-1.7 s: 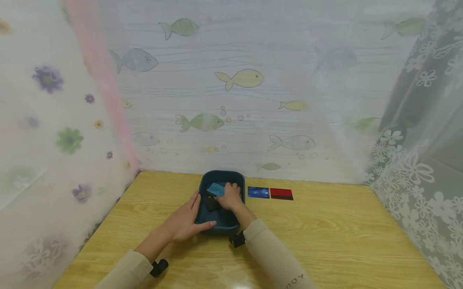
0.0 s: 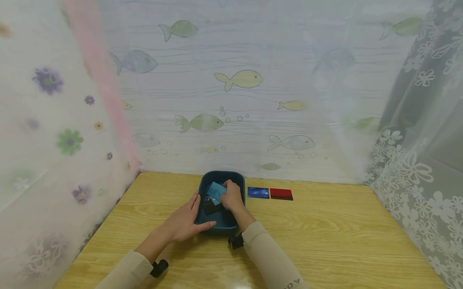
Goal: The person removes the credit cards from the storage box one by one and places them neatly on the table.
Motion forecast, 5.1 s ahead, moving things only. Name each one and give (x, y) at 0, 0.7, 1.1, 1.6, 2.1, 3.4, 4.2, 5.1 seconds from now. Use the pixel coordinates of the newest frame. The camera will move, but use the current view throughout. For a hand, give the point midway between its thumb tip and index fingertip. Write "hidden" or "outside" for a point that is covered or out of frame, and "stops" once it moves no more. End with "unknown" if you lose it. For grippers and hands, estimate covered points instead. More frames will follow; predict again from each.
light blue credit card: (217, 191) (217, 189) (218, 188) (217, 187) (218, 184) (231, 183) (248, 180) (276, 179)
right hand: (222, 191) (221, 185) (221, 183) (221, 182) (221, 179) (235, 178) (252, 175) (280, 174)

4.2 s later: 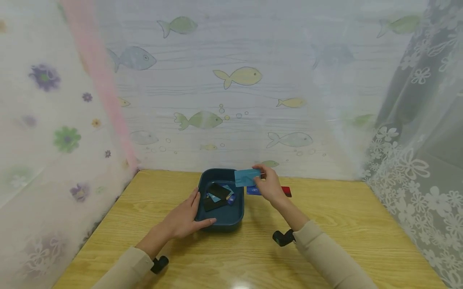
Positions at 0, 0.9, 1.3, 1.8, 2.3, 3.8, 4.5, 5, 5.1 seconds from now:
light blue credit card: (247, 177) (273, 177) (282, 176) (289, 181) (297, 185) (303, 191) stops
right hand: (251, 172) (279, 171) (288, 172) (296, 175) (303, 181) (308, 189) stops

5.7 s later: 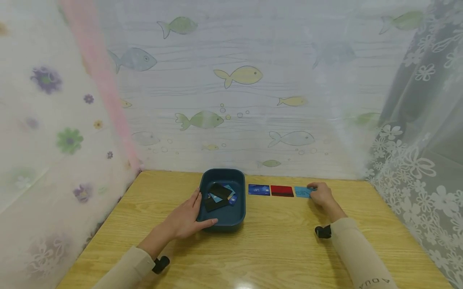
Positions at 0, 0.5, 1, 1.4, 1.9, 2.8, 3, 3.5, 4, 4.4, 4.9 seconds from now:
right hand: (309, 190) (310, 188) (310, 184) (296, 185) (282, 189) (257, 192) (251, 192) (239, 194) (230, 193) (221, 191) (215, 189)

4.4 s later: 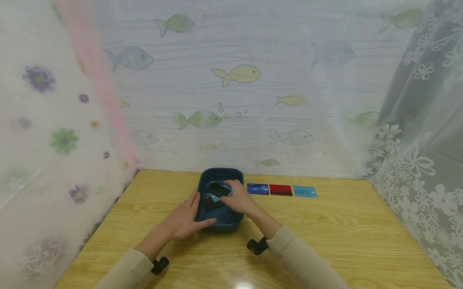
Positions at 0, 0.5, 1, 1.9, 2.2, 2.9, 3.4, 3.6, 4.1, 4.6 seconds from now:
right hand: (220, 191) (214, 189) (217, 188) (219, 194) (219, 193) (220, 189) (221, 184) (221, 183) stops

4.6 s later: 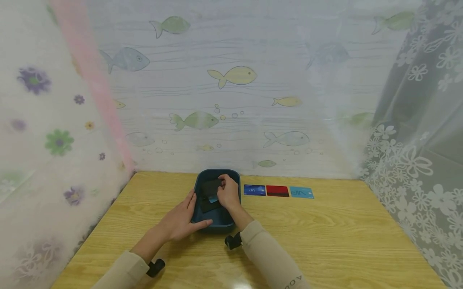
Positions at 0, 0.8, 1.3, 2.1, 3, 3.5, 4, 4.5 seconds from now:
black credit card: (212, 187) (213, 186) (219, 184) (232, 186) (242, 185) (249, 186) (254, 190) (255, 196)
right hand: (217, 182) (218, 180) (225, 179) (238, 181) (249, 181) (255, 182) (262, 185) (262, 191)

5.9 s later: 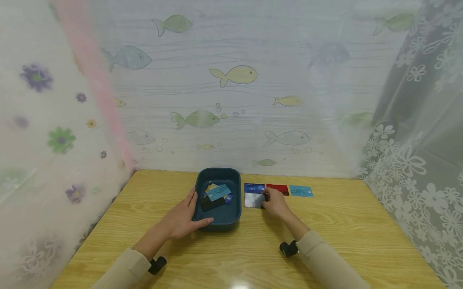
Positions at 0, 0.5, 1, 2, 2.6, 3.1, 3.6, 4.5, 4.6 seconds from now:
right hand: (261, 198) (260, 199) (260, 199) (260, 199) (260, 199) (260, 197) (257, 193) (248, 196) (247, 196)

